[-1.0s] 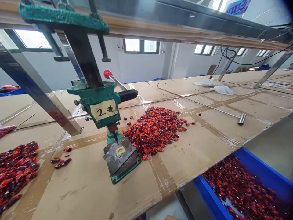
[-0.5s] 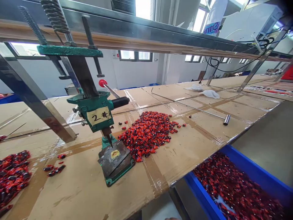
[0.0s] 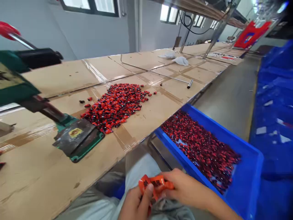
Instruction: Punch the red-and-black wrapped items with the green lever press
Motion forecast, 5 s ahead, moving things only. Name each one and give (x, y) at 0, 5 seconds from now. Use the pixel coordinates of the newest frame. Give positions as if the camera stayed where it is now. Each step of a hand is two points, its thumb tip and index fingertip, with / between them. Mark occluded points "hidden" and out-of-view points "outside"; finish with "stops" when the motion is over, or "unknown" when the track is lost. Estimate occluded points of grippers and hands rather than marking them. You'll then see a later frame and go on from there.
orange snack packet: (155, 186) (173, 213)

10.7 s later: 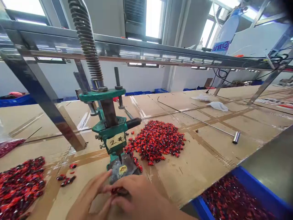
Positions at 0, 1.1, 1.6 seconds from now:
small red-and-black wrapped item: (119, 191) (118, 170) (119, 170)
left hand: (114, 192)/(111, 170) (117, 194)/(112, 165) (122, 179)/(121, 167)
right hand: (111, 208)/(108, 191) (120, 170)/(121, 169) (122, 172)/(120, 171)

